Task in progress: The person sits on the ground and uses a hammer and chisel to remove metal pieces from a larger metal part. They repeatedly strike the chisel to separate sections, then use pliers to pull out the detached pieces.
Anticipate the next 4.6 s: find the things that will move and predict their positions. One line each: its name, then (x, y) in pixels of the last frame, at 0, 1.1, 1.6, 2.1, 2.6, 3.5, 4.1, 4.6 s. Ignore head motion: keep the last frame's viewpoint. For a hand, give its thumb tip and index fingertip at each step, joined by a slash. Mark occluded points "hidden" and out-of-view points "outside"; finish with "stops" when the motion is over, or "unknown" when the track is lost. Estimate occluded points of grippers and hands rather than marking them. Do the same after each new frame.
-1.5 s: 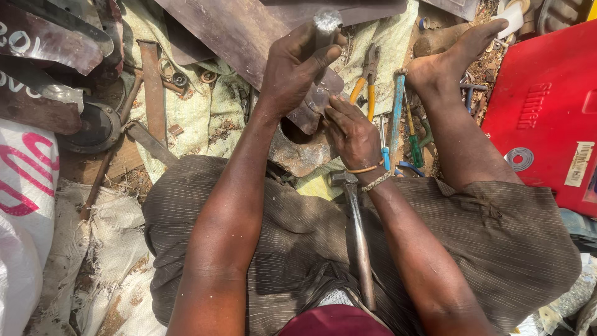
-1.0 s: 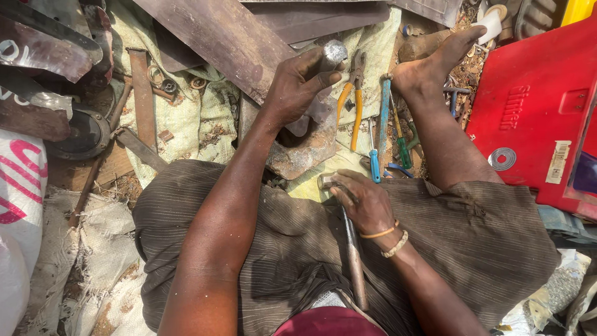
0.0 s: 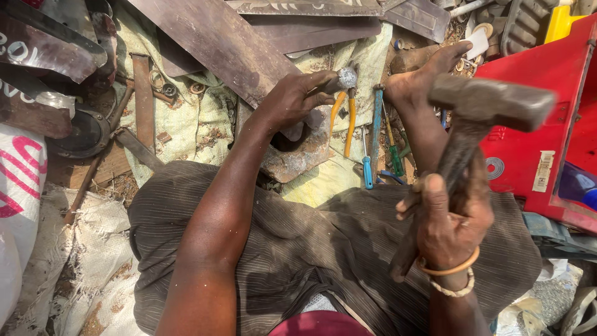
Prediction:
steel hammer: (459, 154) (549, 214) (363, 220) (330, 242) stops
steel chisel: (334, 84) (330, 83) (305, 70) (273, 66) (260, 50) (278, 51) (284, 63) (283, 60)
blue-handled screwdriver: (367, 163) (367, 163) (367, 163) (374, 174) (373, 160) (322, 139) (351, 119) (326, 132)
left hand: (332, 100)/(339, 75) (332, 104)/(332, 80) (313, 76)/(311, 73) (270, 42)/(277, 51) (269, 40)/(268, 60) (291, 63)/(275, 59) (298, 68)/(282, 55) (292, 71)/(279, 62)
right hand: (437, 179)/(470, 144) outside/(574, 153) (350, 226)/(350, 223) (359, 194)/(372, 184) (373, 166)/(377, 160) (322, 148)/(321, 138) (353, 123)/(349, 116) (332, 149)/(331, 130)

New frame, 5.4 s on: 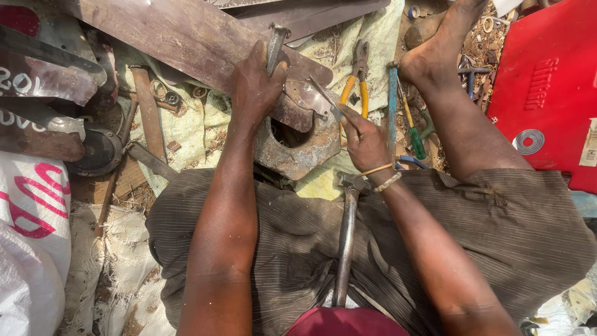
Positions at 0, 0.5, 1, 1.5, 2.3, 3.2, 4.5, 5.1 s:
steel hammer: (347, 231) (347, 231) (347, 231) (347, 231) (346, 234) (512, 205) (392, 131) (373, 192)
steel chisel: (274, 56) (271, 46) (257, 38) (279, 46) (314, 66) (318, 85) (304, 96) (285, 64)
blue-handled screwdriver: (338, 109) (390, 141) hidden hidden (362, 160) stops
left hand: (283, 67)/(276, 63) (280, 46)/(276, 59) (277, 41)/(282, 35) (301, 53)/(301, 39) (326, 79)/(330, 65) (328, 97)/(329, 78) (323, 89)/(318, 75) (301, 68)/(299, 62)
right hand: (340, 120)/(337, 103) (382, 145)/(393, 130) (325, 110)/(331, 91) (315, 112)/(328, 87) (337, 220)/(363, 191) (495, 167)/(544, 121) (380, 129)/(388, 129) (362, 197)/(366, 208)

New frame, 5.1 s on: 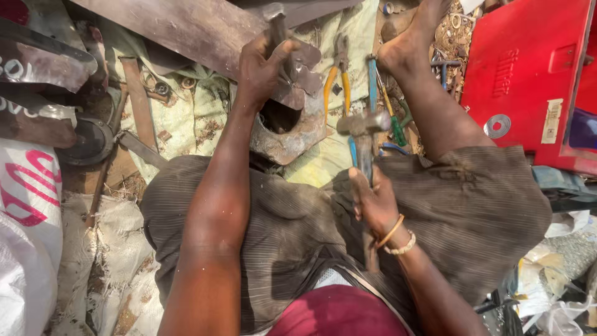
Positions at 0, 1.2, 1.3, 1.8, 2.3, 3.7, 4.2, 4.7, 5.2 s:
steel hammer: (366, 173) (353, 221) (353, 221) (353, 221) (353, 221) (340, 229) (343, 222) stops
steel chisel: (282, 42) (218, 143) stops
wide brown fan blade: (196, 30) (186, 14) (195, 16) (232, 40) (187, 20) (205, 44) outside hidden hidden
small metal blade bracket: (305, 79) (306, 73) (312, 75) (340, 99) (374, 143) hidden hidden hidden hidden
left hand: (296, 54)/(293, 50) (296, 86)/(292, 48) (296, 89)/(294, 63) (320, 100)/(314, 88) (300, 96)/(294, 91) (208, 65)/(198, 71) outside (246, 87)/(235, 76) (242, 69)/(233, 68)
right hand: (356, 180)/(359, 191) (307, 97)/(328, 79) (307, 99)/(332, 81) (342, 104)/(354, 105) (364, 159)/(362, 148) (341, 209)/(343, 192) (466, 6)/(436, 16) unknown

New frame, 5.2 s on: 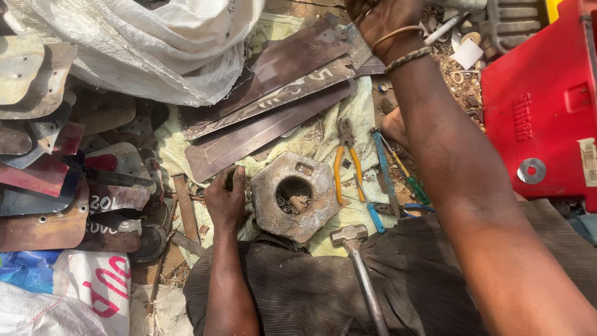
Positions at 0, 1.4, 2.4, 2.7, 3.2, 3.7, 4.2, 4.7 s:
steel hammer: (362, 275) (362, 275) (362, 275) (362, 275) (362, 275) (362, 275) (368, 289) (374, 292)
narrow brown fan blade: (266, 131) (266, 131) (266, 131) (267, 126) (267, 189) (255, 176) (258, 189) (266, 188)
left hand: (241, 168)/(237, 167) outside (245, 259)/(235, 246) (219, 167)/(218, 160) (186, 190)/(181, 193) (220, 196)/(209, 200) (252, 192)/(247, 185) (250, 188)/(238, 182)

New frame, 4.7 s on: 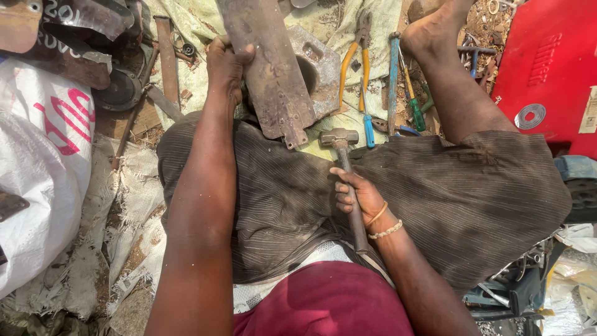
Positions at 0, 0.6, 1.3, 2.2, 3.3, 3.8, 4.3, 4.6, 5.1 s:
steel hammer: (349, 182) (362, 148) (387, 116) (494, 136) (468, 106) (466, 123) (367, 119) (338, 133) (499, 113)
narrow brown fan blade: (267, 56) (279, 56) (274, 59) (275, 60) (269, 50) (269, 56) (270, 50) (266, 49) (282, 51)
left hand: (251, 43)/(239, 35) (261, 34)/(220, 30) (253, 38)/(225, 14) (256, 47)/(221, 31) (244, 38)/(214, 20) (248, 43)/(218, 26) (246, 39)/(208, 23) (245, 38)/(226, 23) (257, 33)/(234, 20)
right hand: (345, 171)/(333, 168) (348, 160)/(350, 153) (381, 147)/(389, 154) (417, 142)/(414, 130) (378, 125)/(386, 129) (373, 142)/(379, 148) (356, 140)/(365, 150) (336, 162)/(348, 160) (452, 154)/(451, 160)

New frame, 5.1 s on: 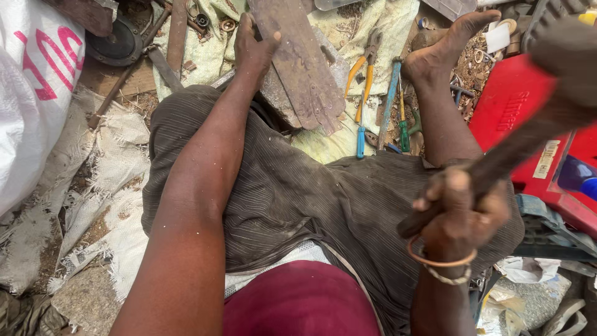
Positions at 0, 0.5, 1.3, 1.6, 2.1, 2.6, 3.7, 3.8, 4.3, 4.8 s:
steel hammer: (513, 149) (356, 153) (537, 173) (407, 132) (380, 139) (373, 159) (373, 170) (369, 181) (396, 168) (372, 144)
narrow brown fan blade: (297, 58) (293, 45) (300, 56) (298, 51) (302, 58) (294, 63) (299, 61) (296, 60) (298, 72) (290, 67)
left hand: (279, 34)/(259, 15) (276, 32)/(241, 7) (281, 39)/(265, 19) (282, 33)/(266, 10) (281, 40)/(266, 18) (279, 39)/(262, 15) (276, 34)/(251, 13) (279, 41)/(259, 19) (276, 49)/(238, 17) (269, 37)/(230, 8)
right hand: (450, 181)/(445, 186) (346, 183)/(356, 182) (424, 143)/(433, 150) (380, 164)/(390, 174) (359, 177)/(373, 182) (352, 178)/(361, 179) (349, 188)/(359, 196) (349, 191)/(358, 198) (380, 195)/(378, 199) (360, 159)/(360, 170)

